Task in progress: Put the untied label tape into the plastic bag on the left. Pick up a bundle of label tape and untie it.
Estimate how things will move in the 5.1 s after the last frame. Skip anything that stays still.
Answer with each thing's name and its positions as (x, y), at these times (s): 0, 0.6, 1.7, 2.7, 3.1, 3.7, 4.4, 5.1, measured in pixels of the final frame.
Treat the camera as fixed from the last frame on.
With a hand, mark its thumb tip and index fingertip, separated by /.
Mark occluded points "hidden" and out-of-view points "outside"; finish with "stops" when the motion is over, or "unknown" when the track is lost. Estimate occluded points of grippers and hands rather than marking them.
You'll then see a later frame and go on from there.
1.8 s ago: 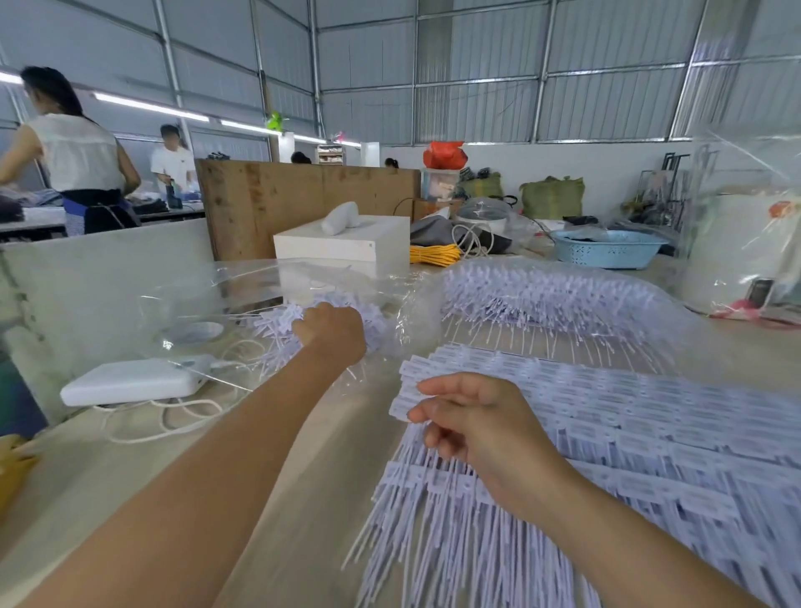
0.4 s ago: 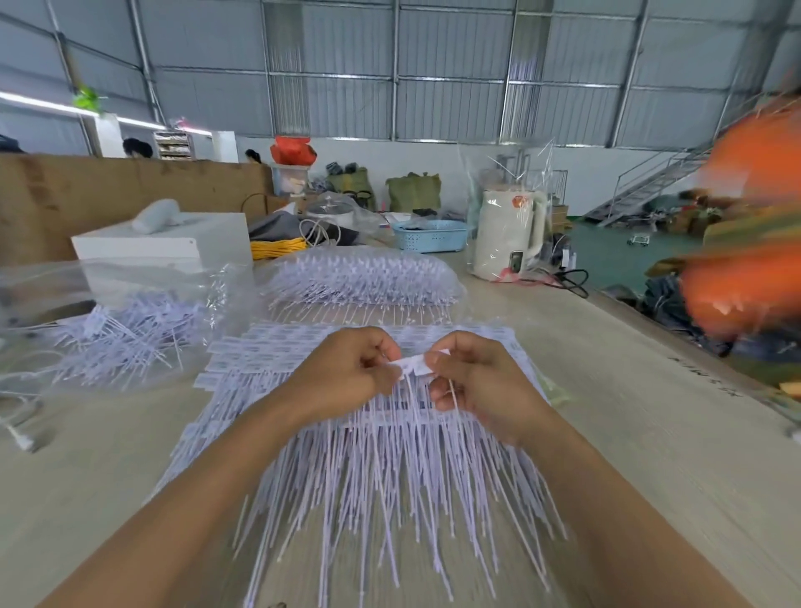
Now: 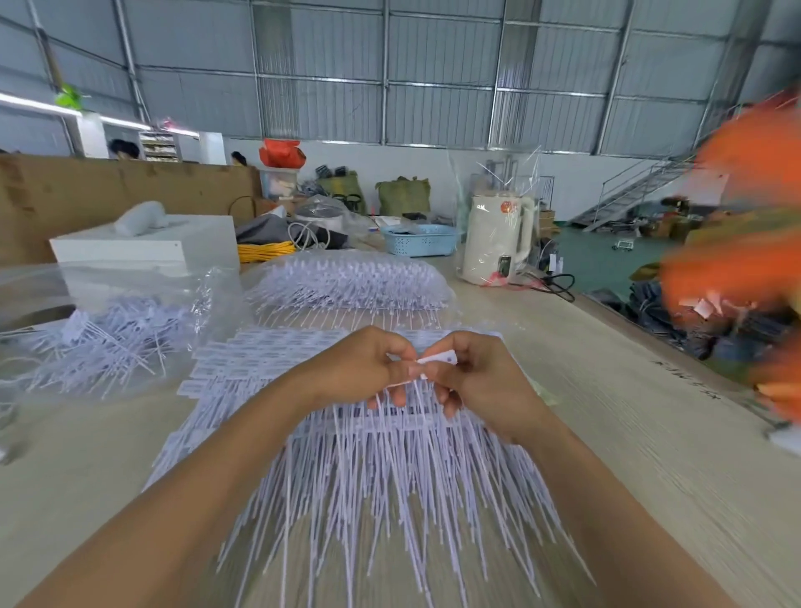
bunch of white label ties: (429, 361) (424, 368) (431, 365) (445, 374) (428, 381) (426, 374) (410, 363) (424, 356)
left hand: (425, 367)/(422, 380) (420, 370)/(414, 381) (433, 381)/(414, 384) (461, 372)/(430, 398) (426, 395)/(437, 391) (427, 371)/(406, 392) (416, 360)/(392, 374) (413, 372)/(410, 344)
right hand: (422, 364)/(421, 363) (439, 369)/(427, 375) (435, 356)/(436, 354) (484, 343)/(479, 350) (429, 364)/(428, 375) (432, 369)/(432, 377) (475, 339)/(476, 349) (428, 349)/(432, 354)

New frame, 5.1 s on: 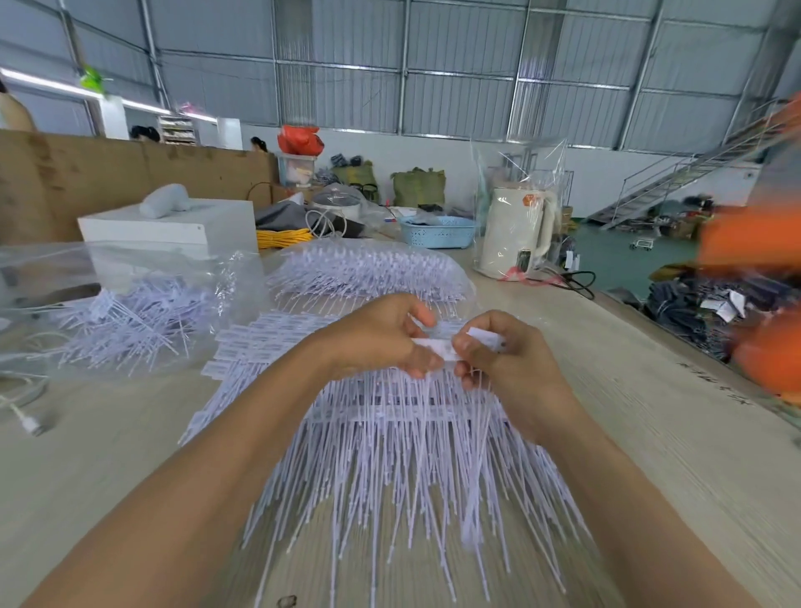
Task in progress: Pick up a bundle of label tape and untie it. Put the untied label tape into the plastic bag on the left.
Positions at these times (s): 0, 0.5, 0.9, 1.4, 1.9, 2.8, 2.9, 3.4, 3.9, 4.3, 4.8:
bunch of white label ties: (451, 346) (452, 353) (453, 351) (519, 330) (449, 316) (200, 312) (172, 321) (147, 308) hidden hidden hidden
left hand: (438, 362)/(436, 334) (438, 343)/(436, 350) (433, 353)/(439, 351) (411, 343)/(414, 350) (435, 319)/(444, 303) (175, 356)/(190, 370) (131, 359)/(142, 373) (127, 318)/(130, 322) (173, 310)/(153, 317) (399, 376)/(397, 377) (447, 369)/(440, 353)
right hand: (455, 339)/(459, 344) (450, 349)/(449, 358) (450, 345)/(452, 348) (502, 327)/(500, 332) (432, 308)/(429, 311) (201, 292)/(195, 302) (164, 309)/(166, 303) (193, 360)/(184, 352) (236, 369)/(225, 364) (467, 368)/(465, 378) (516, 370)/(516, 349)

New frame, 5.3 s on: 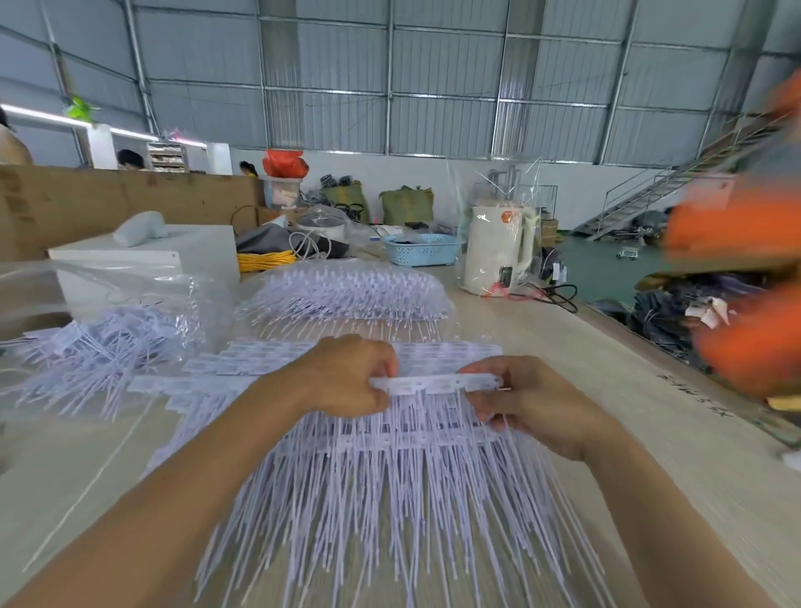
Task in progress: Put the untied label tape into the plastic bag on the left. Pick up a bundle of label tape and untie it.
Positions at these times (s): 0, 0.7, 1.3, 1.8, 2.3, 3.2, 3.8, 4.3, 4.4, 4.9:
bunch of white label ties: (423, 385) (453, 383) (446, 372) (443, 379) (432, 381) (439, 373) (429, 377) (428, 378) (427, 379) (435, 381)
left hand: (386, 395)/(398, 379) (448, 368)/(421, 394) (445, 355)/(436, 386) (459, 396)/(448, 343) (434, 387)/(406, 404) (435, 375)/(407, 393) (429, 394)/(442, 390) (438, 401)/(412, 381) (432, 397)/(403, 403) (430, 390)/(395, 404)
right hand: (470, 403)/(455, 386) (459, 388)/(457, 396) (483, 376)/(489, 378) (436, 375)/(438, 378) (439, 375)/(429, 375) (460, 369)/(453, 379) (440, 360)/(436, 369) (429, 366)/(430, 375) (425, 371)/(430, 370) (422, 383)/(423, 384)

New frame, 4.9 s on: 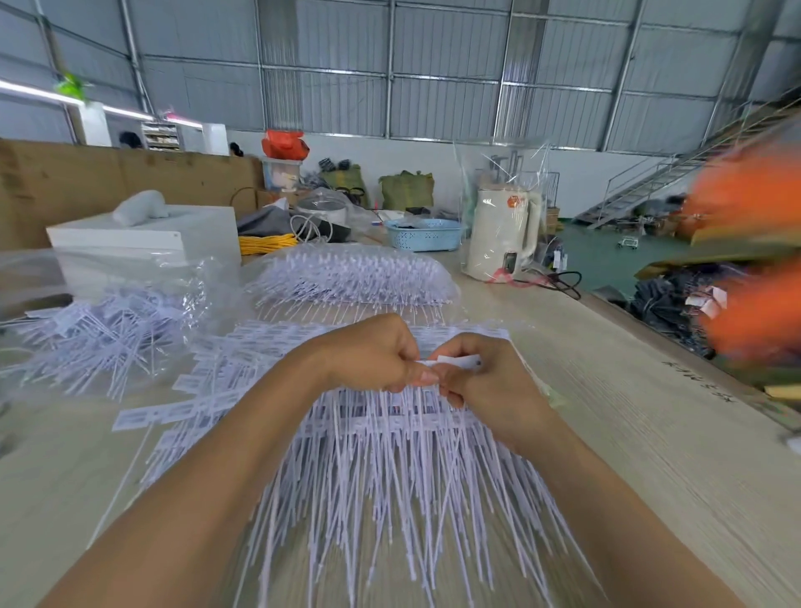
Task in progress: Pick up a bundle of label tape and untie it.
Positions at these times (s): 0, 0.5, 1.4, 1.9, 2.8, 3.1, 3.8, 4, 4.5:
bunch of white label ties: (448, 364) (421, 361) (424, 365) (414, 367) (409, 357) (403, 352) (409, 330) (400, 333) (404, 314)
left hand: (442, 373)/(408, 386) (406, 375)/(428, 370) (418, 382)/(402, 388) (394, 390)/(390, 404) (402, 391)/(409, 322) (413, 376)/(396, 295) (390, 344)/(365, 367) (379, 357)/(345, 371) (365, 365)/(391, 356)
right hand: (433, 366)/(435, 367) (483, 326)/(483, 329) (415, 358)/(412, 358) (406, 371)/(398, 374) (395, 346)/(400, 343) (389, 350)/(399, 344) (394, 339)/(410, 332) (388, 343)/(399, 335) (399, 320)/(397, 309)

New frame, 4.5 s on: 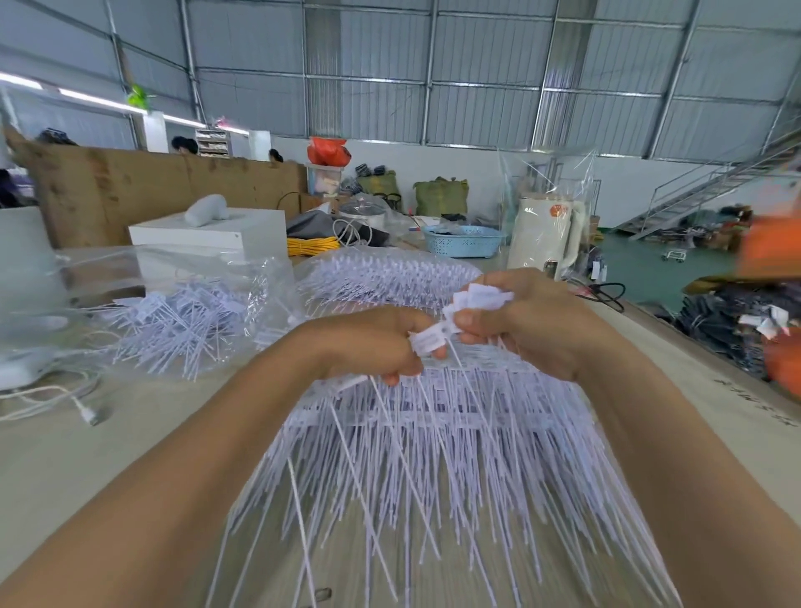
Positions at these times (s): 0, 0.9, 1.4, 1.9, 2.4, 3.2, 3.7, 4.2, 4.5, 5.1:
bunch of white label ties: (458, 316) (454, 318) (463, 288) (488, 273) (483, 291) (461, 302) (455, 316) (435, 301) (400, 309) (304, 324)
left hand: (419, 362)/(444, 355) (434, 334)/(414, 350) (441, 293)/(421, 319) (433, 304)/(407, 330) (433, 345)/(403, 360) (453, 335)/(466, 364) (460, 329)/(457, 362) (414, 328)/(426, 359) (392, 342)/(404, 367) (297, 352)/(317, 369)
right hand: (453, 321)/(452, 311) (443, 325)/(446, 324) (448, 301)/(467, 296) (468, 282)/(480, 276) (465, 287)/(471, 287) (472, 264)/(450, 280) (457, 262)/(430, 283) (438, 303)/(429, 285) (418, 299)/(394, 295) (311, 301)/(303, 285)

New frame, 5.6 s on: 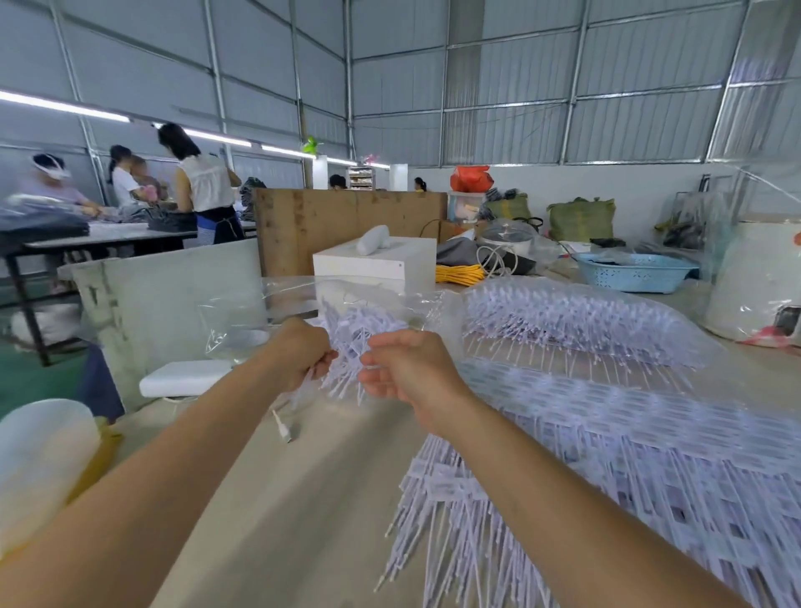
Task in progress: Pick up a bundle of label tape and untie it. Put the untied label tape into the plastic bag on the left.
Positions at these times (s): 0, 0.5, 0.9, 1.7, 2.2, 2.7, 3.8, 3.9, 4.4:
strip of white label ties: (448, 488) (448, 488) (448, 488) (603, 459) (716, 442) (737, 468) (709, 459) (705, 453) (720, 442)
left hand: (313, 350)/(326, 350) (341, 342)/(328, 333) (438, 343)/(425, 337) (613, 477)/(576, 454) (697, 455)/(668, 455) (699, 457)/(698, 475) (686, 467)/(672, 472) (689, 459)/(674, 463) (691, 431)/(673, 451)
right hand: (372, 356)/(365, 346) (435, 404)/(419, 410) (496, 410)/(478, 411) (659, 442)/(651, 473) (701, 439)/(705, 439) (716, 462)/(732, 469) (705, 449)/(705, 428) (702, 447)/(690, 433) (721, 422)/(725, 436)

